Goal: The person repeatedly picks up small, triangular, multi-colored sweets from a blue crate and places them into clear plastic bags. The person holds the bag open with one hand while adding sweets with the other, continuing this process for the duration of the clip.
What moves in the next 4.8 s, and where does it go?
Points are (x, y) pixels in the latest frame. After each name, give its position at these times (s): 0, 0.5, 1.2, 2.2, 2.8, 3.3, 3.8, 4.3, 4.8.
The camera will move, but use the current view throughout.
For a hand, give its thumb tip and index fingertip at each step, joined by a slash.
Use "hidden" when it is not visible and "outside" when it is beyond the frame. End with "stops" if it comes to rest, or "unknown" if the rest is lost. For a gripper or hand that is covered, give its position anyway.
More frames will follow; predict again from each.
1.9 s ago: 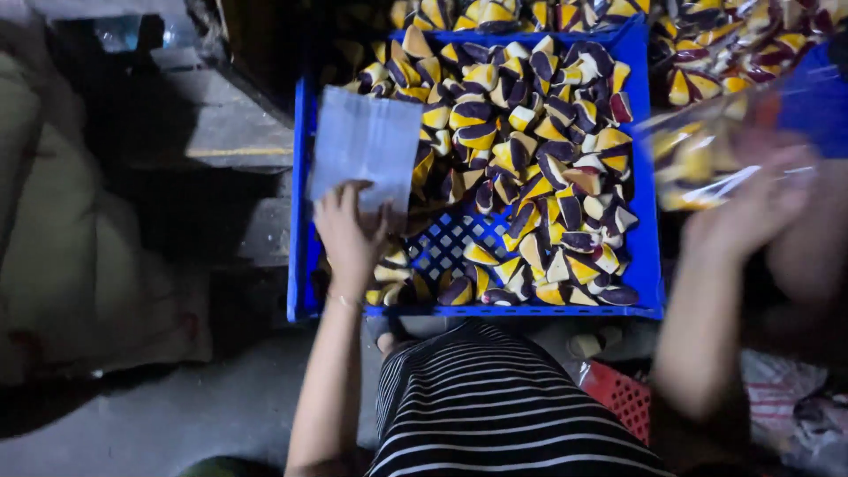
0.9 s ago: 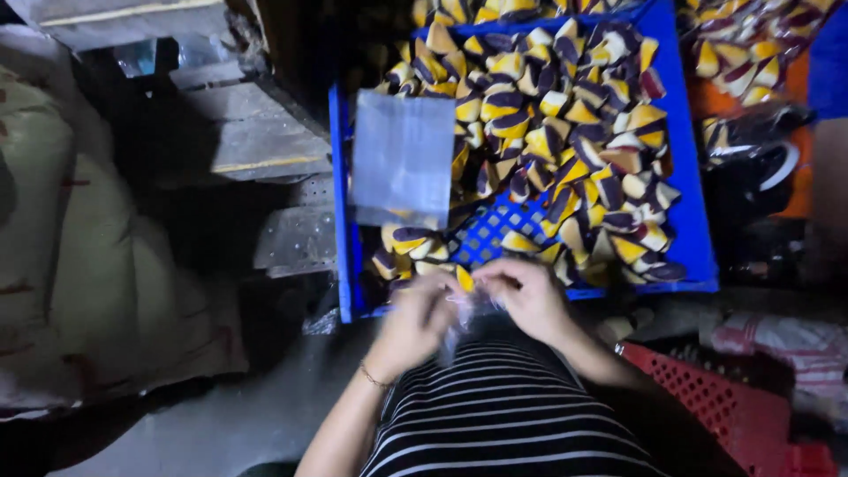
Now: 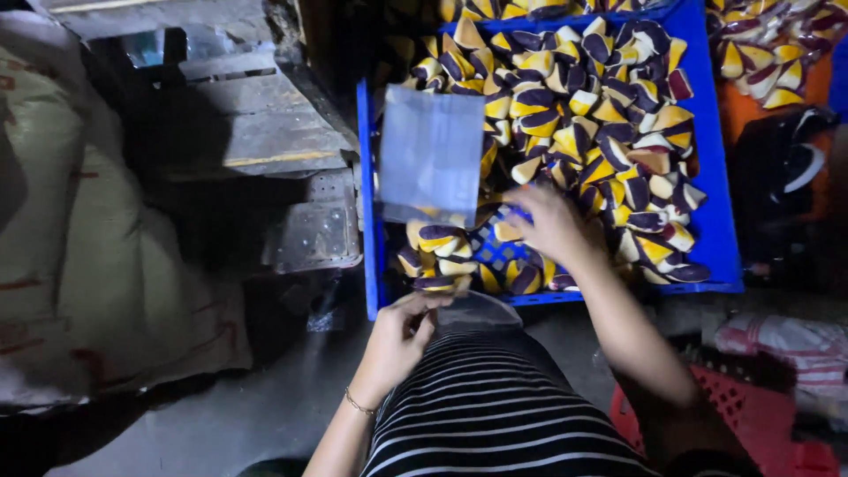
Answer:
clear plastic bag: (466, 313) (513, 314) (518, 298) (431, 318) (444, 318) (488, 304) (532, 335) (442, 332) (404, 327)
yellow and purple triangular sweet: hidden hidden (500, 282) (417, 346) (412, 348) (464, 336) (521, 354) (427, 371) (380, 363)
yellow and purple triangular sweet: hidden hidden hidden hidden hidden (521, 184) (499, 326) (392, 340) (355, 325)
yellow and purple triangular sweet: hidden hidden hidden hidden hidden hidden hidden (514, 215) (491, 211)
left hand: (432, 317)/(452, 307) (475, 320)/(489, 303) (519, 294)/(522, 275) (436, 313)/(432, 307) (420, 307)/(417, 304) (460, 294)/(455, 285) (526, 315)/(505, 304) (426, 325)/(410, 308) (390, 318)/(380, 293)
right hand: (508, 222)/(504, 199) (515, 215)/(514, 192) (536, 283)/(518, 275) (455, 316)/(451, 300) (522, 185)/(528, 159) (520, 199)/(517, 178) (518, 314)/(509, 302) (516, 218)/(512, 210) (495, 226)/(495, 215)

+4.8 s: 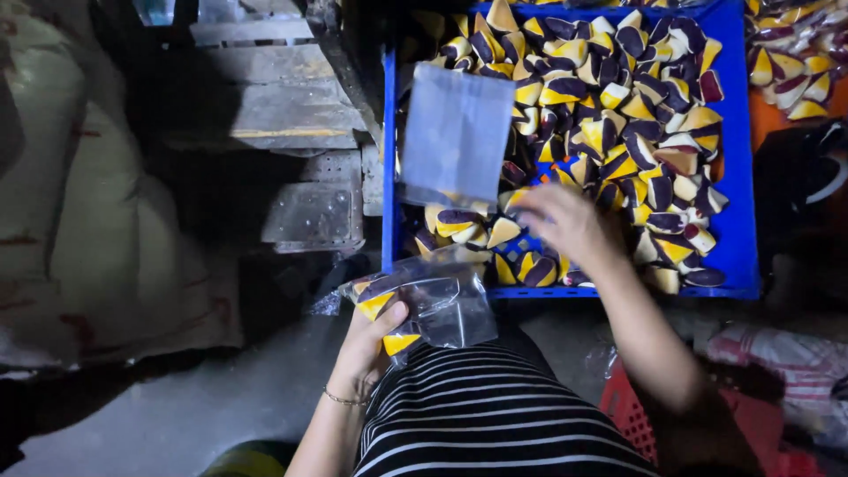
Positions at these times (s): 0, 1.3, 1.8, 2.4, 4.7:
clear plastic bag: (431, 307) (585, 212) (805, 140) (847, 138) hidden
clear plastic bag: hidden (486, 133) (466, 137) (575, 310) (481, 284)
yellow and purple triangular sweet: (399, 343) (563, 270) hidden hidden hidden
yellow and purple triangular sweet: (376, 302) (521, 230) hidden hidden hidden
left hand: (414, 298)/(401, 273) (566, 226)/(558, 209) (456, 166)/(447, 169) (561, 290)/(558, 285) (465, 290)/(466, 294)
right hand: (520, 215)/(522, 204) (619, 228)/(636, 197) (813, 140)/(812, 126) (580, 275)/(579, 279) (544, 194)/(554, 178)

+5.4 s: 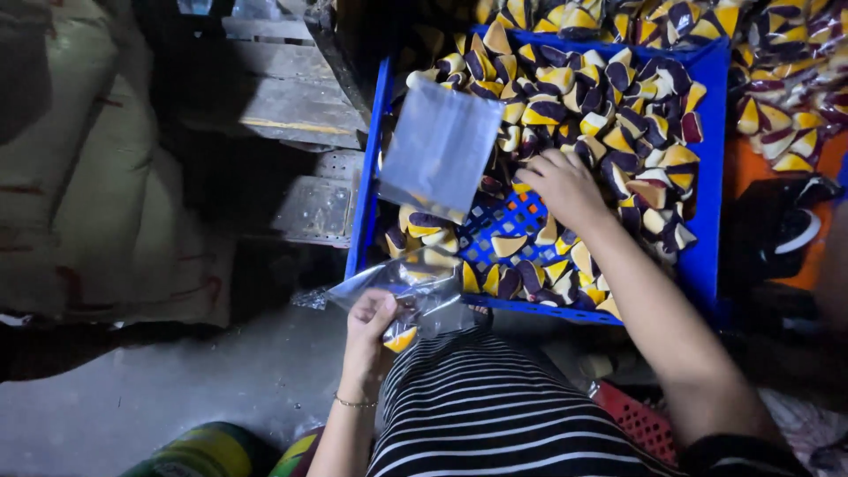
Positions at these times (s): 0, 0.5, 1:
clear plastic bag: (408, 299) (396, 281) (440, 310)
yellow and purple triangular sweet: (400, 338) (373, 315) (422, 329)
yellow and purple triangular sweet: hidden (508, 238) (420, 279)
left hand: (395, 298)/(397, 300) (378, 272)/(386, 272) (442, 297)/(441, 273)
right hand: (527, 186)/(521, 183) (509, 252)/(507, 228) (445, 292)/(447, 270)

